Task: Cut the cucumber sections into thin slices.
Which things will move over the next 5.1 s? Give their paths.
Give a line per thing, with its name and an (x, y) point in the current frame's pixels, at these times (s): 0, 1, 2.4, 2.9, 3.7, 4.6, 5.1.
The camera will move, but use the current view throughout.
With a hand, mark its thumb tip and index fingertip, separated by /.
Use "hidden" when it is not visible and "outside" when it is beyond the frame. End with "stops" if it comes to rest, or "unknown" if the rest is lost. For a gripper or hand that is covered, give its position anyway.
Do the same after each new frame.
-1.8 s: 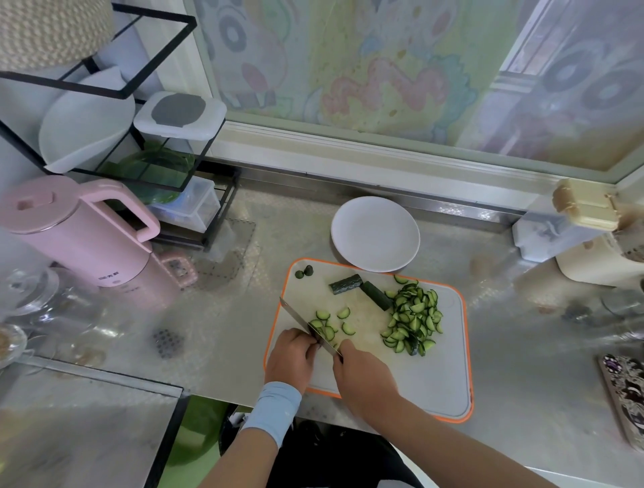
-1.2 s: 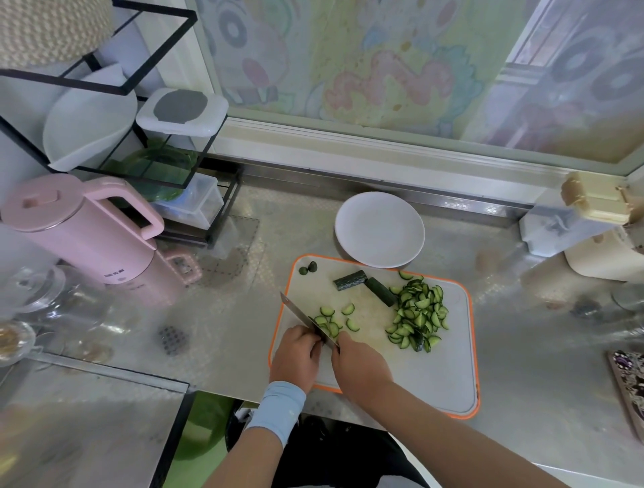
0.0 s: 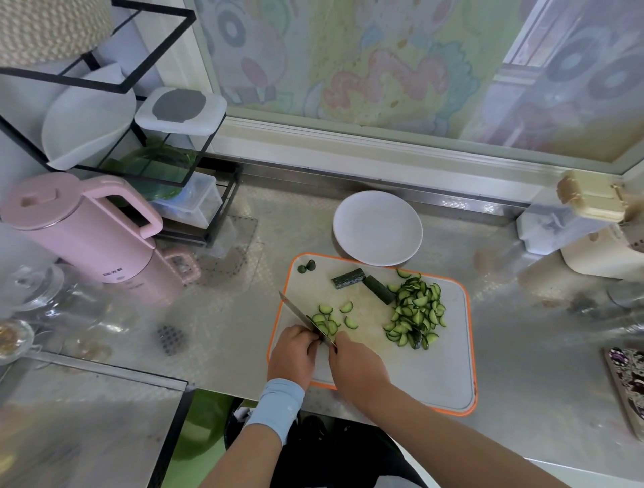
steel cleaver: (304, 317) (309, 322) (315, 327) (314, 327) (308, 321) (348, 292) (353, 304)
left hand: (313, 343)/(317, 340) (314, 343)/(317, 342) (314, 345)/(316, 342) (313, 344)/(316, 343) (314, 344)/(317, 344) (336, 324)/(348, 314) (298, 287)/(308, 280)
right hand: (333, 345)/(340, 352) (336, 353)/(340, 356) (344, 361)/(348, 357) (342, 358)/(348, 358) (335, 357)/(338, 355) (373, 316)/(378, 335) (389, 315)/(398, 319)

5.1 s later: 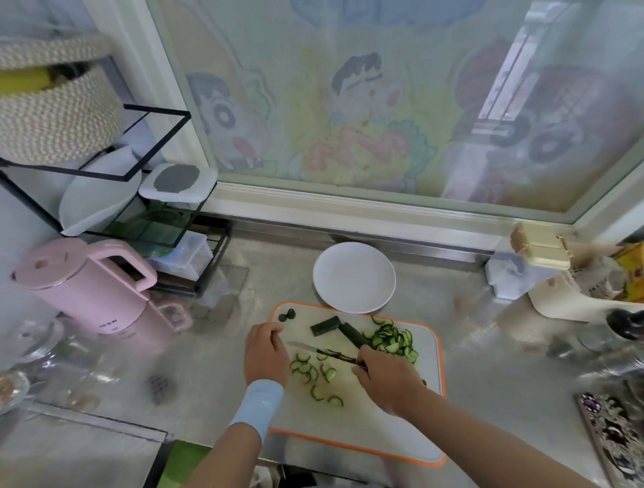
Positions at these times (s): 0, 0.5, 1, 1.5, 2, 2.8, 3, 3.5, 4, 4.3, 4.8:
steel cleaver: (322, 352) (349, 375) (356, 381) (350, 381) (342, 379) (362, 366) (360, 366) (352, 335) (295, 367) (312, 370) (355, 360)
small bunch of cucumber slices: (313, 371) (335, 371) (345, 378) (340, 372) (329, 365) (340, 367) (335, 364) (324, 363) (325, 364) (330, 364) (346, 362)
left hand: (272, 336)/(281, 330) (336, 355)/(332, 341) (341, 350)/(338, 352) (337, 360)/(332, 351) (322, 367)/(319, 353) (329, 355)/(336, 356) (320, 361)/(328, 359) (293, 369)/(293, 337) (251, 369)/(267, 351) (273, 369)/(286, 358) (307, 339)/(322, 322)
right hand: (354, 362)/(364, 366) (363, 383)/(367, 372) (371, 389)/(372, 379) (369, 386)/(373, 378) (363, 384)/(368, 375) (403, 365)/(405, 358) (405, 359)/(408, 353) (385, 356)/(388, 365) (315, 395)/(319, 412) (327, 405)/(324, 417) (371, 398)/(371, 413)

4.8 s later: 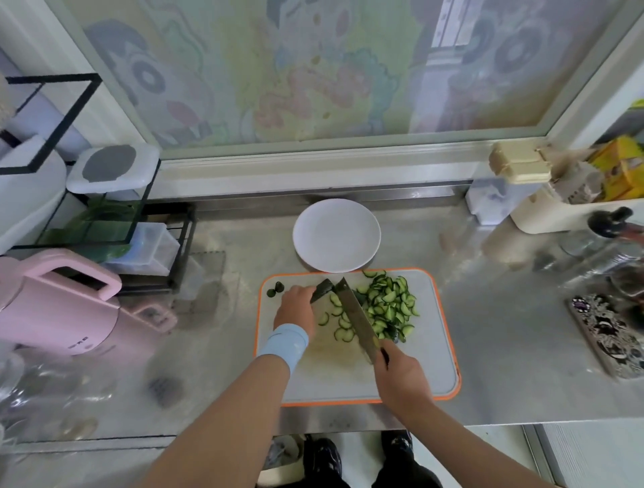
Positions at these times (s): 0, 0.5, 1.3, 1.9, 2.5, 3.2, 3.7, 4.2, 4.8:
steel cleaver: (356, 317) (332, 334) (308, 318) (305, 330) (309, 321) (338, 310) (305, 314) (295, 325) (300, 324)
cucumber section: (320, 291) (292, 310) (294, 336) (305, 338) (300, 345) (302, 342) (303, 340) (303, 338) (305, 334)
left hand: (302, 307)/(314, 288) (297, 322)/(282, 295) (293, 340)/(290, 332) (301, 343)/(309, 331) (257, 325)/(264, 319) (327, 296)/(345, 294) (297, 343)/(297, 340) (305, 338)/(309, 341) (305, 337)/(309, 338)
right hand: (379, 350)/(382, 365) (361, 358)/(365, 370) (334, 343)/(329, 335) (334, 347)/(322, 331) (352, 346)/(344, 331) (358, 354)/(347, 329) (335, 329)/(326, 317) (333, 344)/(322, 332) (339, 345)/(328, 334)

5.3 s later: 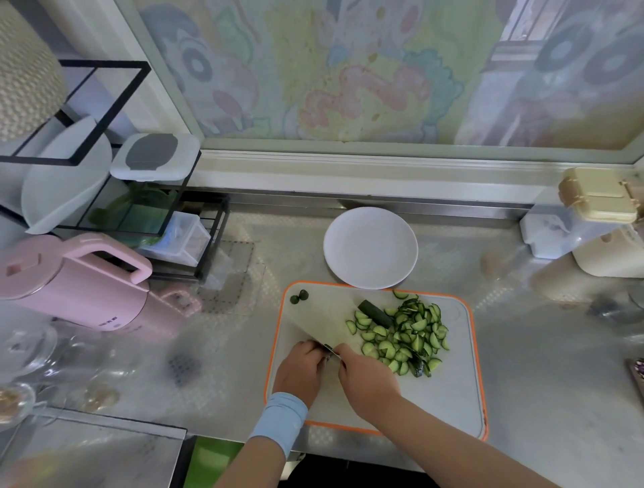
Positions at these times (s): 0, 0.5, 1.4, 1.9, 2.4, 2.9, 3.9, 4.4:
steel cleaver: (316, 340) (316, 343) (314, 346) (314, 344) (318, 348) (311, 344) (312, 346) (321, 353)
right hand: (344, 359)/(338, 353) (353, 372)/(346, 362) (352, 372)/(344, 362) (346, 363)/(341, 360) (356, 373)/(348, 363) (343, 364)/(341, 361) (342, 365)/(343, 365) (356, 377)/(356, 377)

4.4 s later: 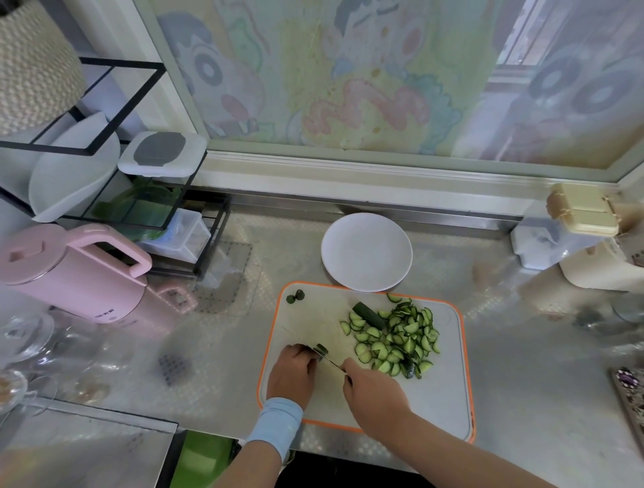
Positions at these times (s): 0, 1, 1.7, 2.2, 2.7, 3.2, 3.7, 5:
steel cleaver: (315, 350) (304, 347) (304, 350) (295, 343) (306, 352) (295, 344) (305, 351) (293, 345)
right hand: (349, 375)/(349, 376) (339, 368)/(344, 374) (339, 372)/(343, 375) (326, 363)/(331, 364) (342, 375)/(344, 376) (327, 364)/(331, 367) (340, 377)/(344, 379) (326, 368)/(330, 368)

